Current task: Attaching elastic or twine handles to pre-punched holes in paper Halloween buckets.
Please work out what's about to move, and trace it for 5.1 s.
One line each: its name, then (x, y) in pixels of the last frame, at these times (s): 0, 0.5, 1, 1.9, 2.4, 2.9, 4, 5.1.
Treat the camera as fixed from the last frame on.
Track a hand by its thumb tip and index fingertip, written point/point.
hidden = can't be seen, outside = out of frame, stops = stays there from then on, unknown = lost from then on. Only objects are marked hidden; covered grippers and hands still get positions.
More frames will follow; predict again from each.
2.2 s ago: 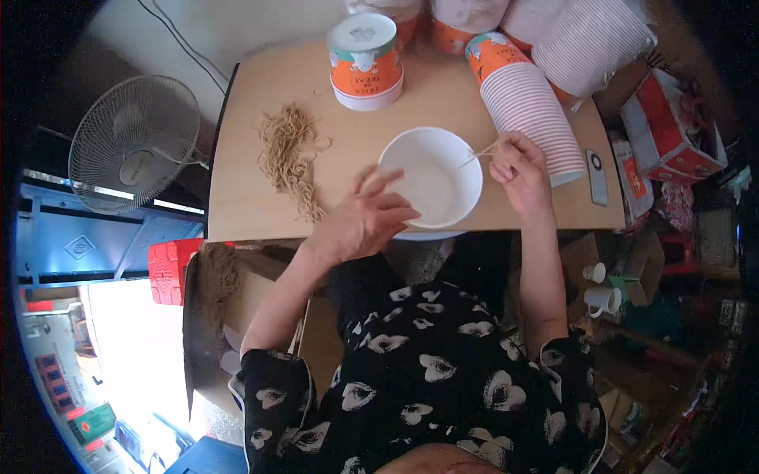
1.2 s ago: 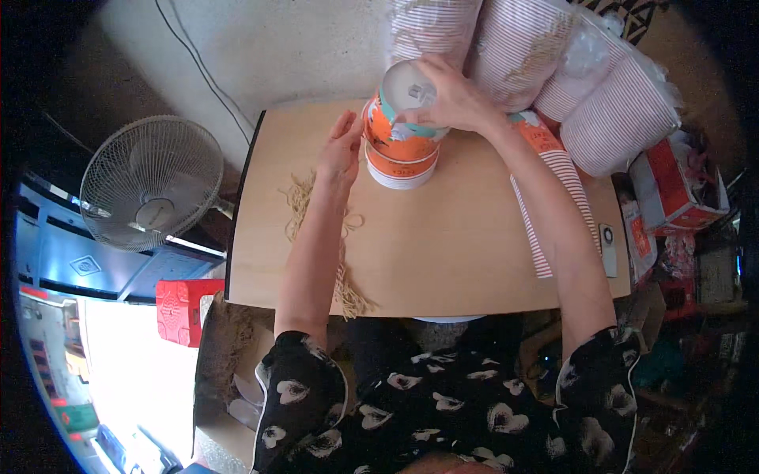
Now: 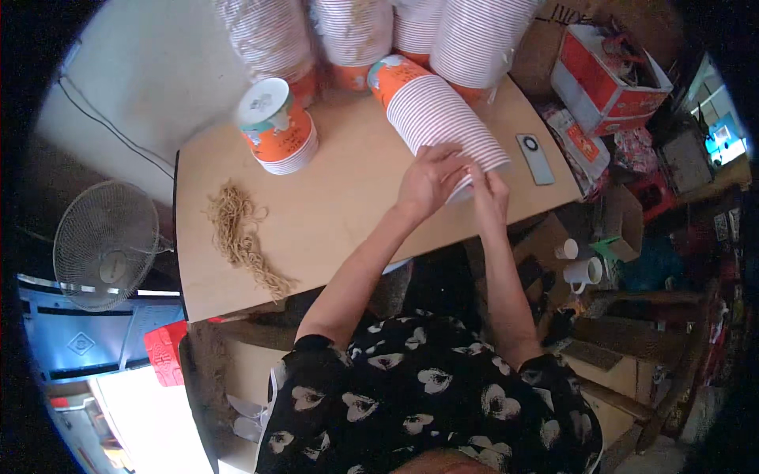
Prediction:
orange Halloween paper bucket: (479, 178) (486, 181) (516, 210) (326, 189) stops
tan twine strand: hidden hidden hidden hidden (296, 278) (370, 275) (370, 245) (383, 258)
left hand: (463, 174)/(468, 159) (469, 179)/(472, 161) (465, 186)/(468, 164) (302, 307)/(300, 300) (281, 264)/(266, 247) (277, 266)/(265, 248) (366, 249)/(371, 242) (367, 258)/(371, 254)
right hand: (475, 166)/(471, 165) (477, 173)/(467, 180) (500, 222)/(506, 224) (347, 228)/(343, 217) (307, 280)/(307, 274) (373, 277)/(381, 278) (378, 225)/(366, 232) (394, 255)/(393, 255)

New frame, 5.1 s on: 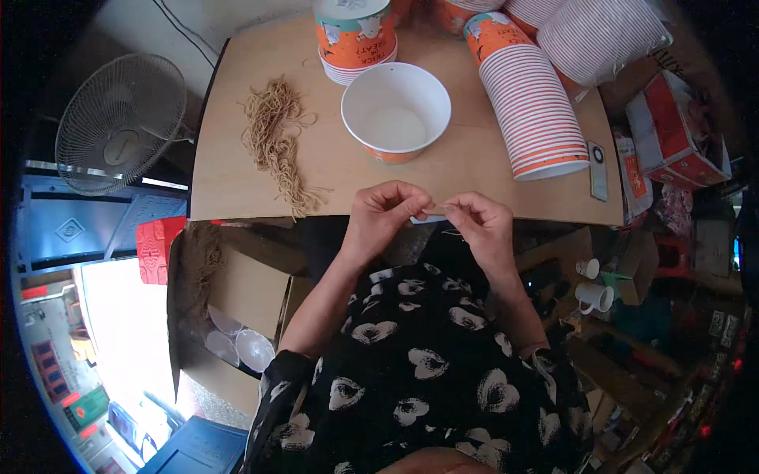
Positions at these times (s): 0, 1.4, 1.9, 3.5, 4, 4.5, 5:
orange Halloween paper bucket: (396, 111) (392, 125) (397, 127) (367, 128) stops
tan twine strand: (436, 206) (422, 156) (424, 160) (432, 166) (468, 163) (470, 170) (457, 163)
left hand: (421, 200)/(425, 197) (403, 155)/(401, 145) (413, 164)/(411, 158) (371, 176)/(377, 164) (459, 162)/(454, 179) (458, 171)/(450, 183) (436, 154)/(442, 166)
right hand: (450, 207)/(448, 206) (426, 170)/(435, 168) (425, 170)/(433, 168) (489, 148)/(481, 151) (486, 151)/(476, 146) (476, 174)/(472, 148) (474, 169)/(470, 155)

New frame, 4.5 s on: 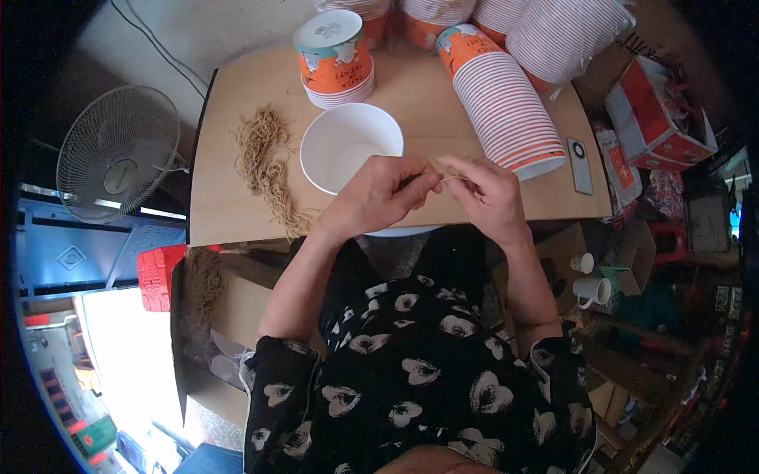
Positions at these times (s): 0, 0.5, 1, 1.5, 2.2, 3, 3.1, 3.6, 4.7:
tan twine strand: (446, 177) (433, 172) (429, 165) (425, 163) (420, 161) (417, 172) (417, 173) (420, 178) (416, 181)
left hand: (434, 179)/(429, 191) (412, 165)/(420, 176) (407, 179)/(418, 177) (409, 184)/(416, 170) (406, 174)/(409, 169) (406, 178)/(407, 173) (407, 181)/(407, 175) stops
right hand: (453, 180)/(446, 156) (450, 175)/(445, 163) (442, 165)/(440, 158) (432, 164)/(428, 161) (422, 176)/(423, 176) (421, 177)/(418, 181) (421, 177)/(418, 181) (424, 178)/(424, 188) (419, 183)/(414, 181)

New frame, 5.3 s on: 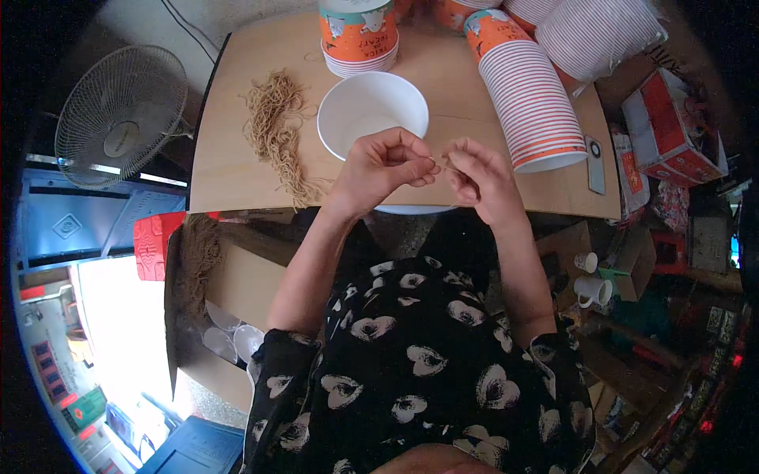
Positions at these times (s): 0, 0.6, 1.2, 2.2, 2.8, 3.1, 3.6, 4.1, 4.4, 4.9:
orange Halloween paper bucket: (372, 117) (372, 117) (372, 117) (372, 117) (376, 123) (377, 123) (351, 116) stops
tan twine strand: (445, 162) (442, 165) (443, 163) (458, 166) (483, 185) (487, 183) (476, 112) (458, 118) (411, 182) (418, 206)
left hand: (428, 163)/(428, 156) (429, 166)/(427, 160) (428, 164)/(431, 157) (447, 177)/(445, 169) (403, 175)/(403, 169) (401, 180)/(395, 159) (416, 142)/(416, 122) (445, 193)/(446, 185) (434, 224)/(439, 217) (412, 211)/(411, 209)
right hand: (454, 155)/(445, 158) (451, 161)/(445, 164) (447, 163)/(443, 166) (466, 172)/(466, 165) (568, 208)/(565, 211) (591, 205)/(581, 203) (534, 139)/(526, 145) (516, 140)/(507, 139) (435, 189)/(426, 173) (428, 213)/(430, 209)

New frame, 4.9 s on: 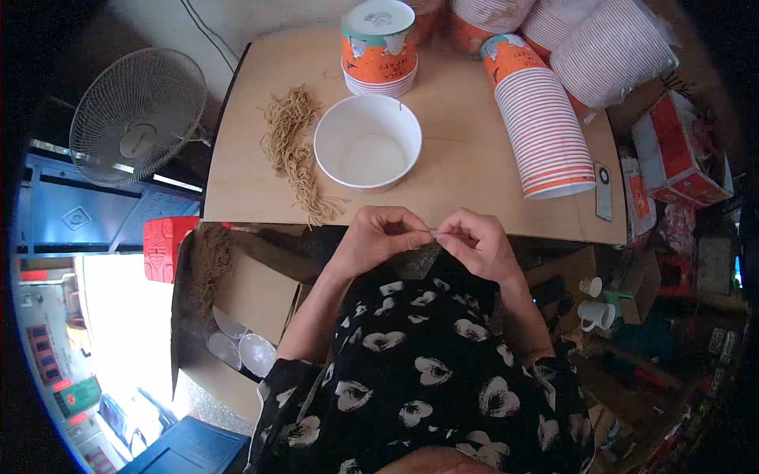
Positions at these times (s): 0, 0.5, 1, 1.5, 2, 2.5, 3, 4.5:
orange Halloween paper bucket: (368, 142) (368, 142) (361, 149) (362, 143) (363, 142) (365, 145) (400, 154) (403, 167)
tan twine strand: (432, 232) (463, 140) (379, 144) (371, 140) (377, 137) (382, 124) (427, 148) (416, 178)
left hand: (425, 236)/(425, 235) (328, 189)/(331, 172) (349, 168)/(348, 158) (351, 168)/(350, 147) (358, 168)/(355, 149) (381, 175)/(377, 170) (400, 202)/(403, 194) (408, 185)/(417, 189)
right hand: (441, 239)/(443, 235) (489, 150)/(489, 150) (395, 170)/(397, 166) (374, 175)/(380, 172) (378, 174)/(383, 172) (386, 178)/(396, 176) (447, 190)/(447, 180) (432, 182)/(435, 175)

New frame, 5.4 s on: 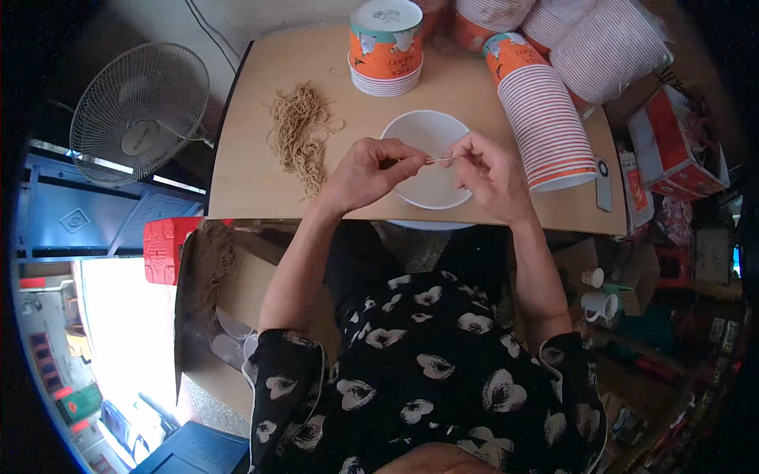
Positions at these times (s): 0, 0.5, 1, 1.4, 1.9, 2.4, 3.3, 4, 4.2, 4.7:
orange Halloween paper bucket: (428, 159) (434, 164) (436, 168) stops
left hand: (420, 164)/(425, 163) (431, 161)/(433, 162) (425, 167)/(429, 158) (424, 171)/(428, 159) (425, 171)/(426, 159) (422, 172)/(427, 164) (418, 170)/(422, 163) (423, 171)/(427, 166) stops
right hand: (458, 160)/(460, 163) (459, 152)/(459, 155) (443, 153)/(442, 155) (439, 159)/(439, 164) (438, 160)/(439, 167) (438, 164)/(439, 169) (451, 175)/(449, 163) (441, 175)/(444, 169) (443, 169)/(441, 172) (452, 171)/(444, 169)

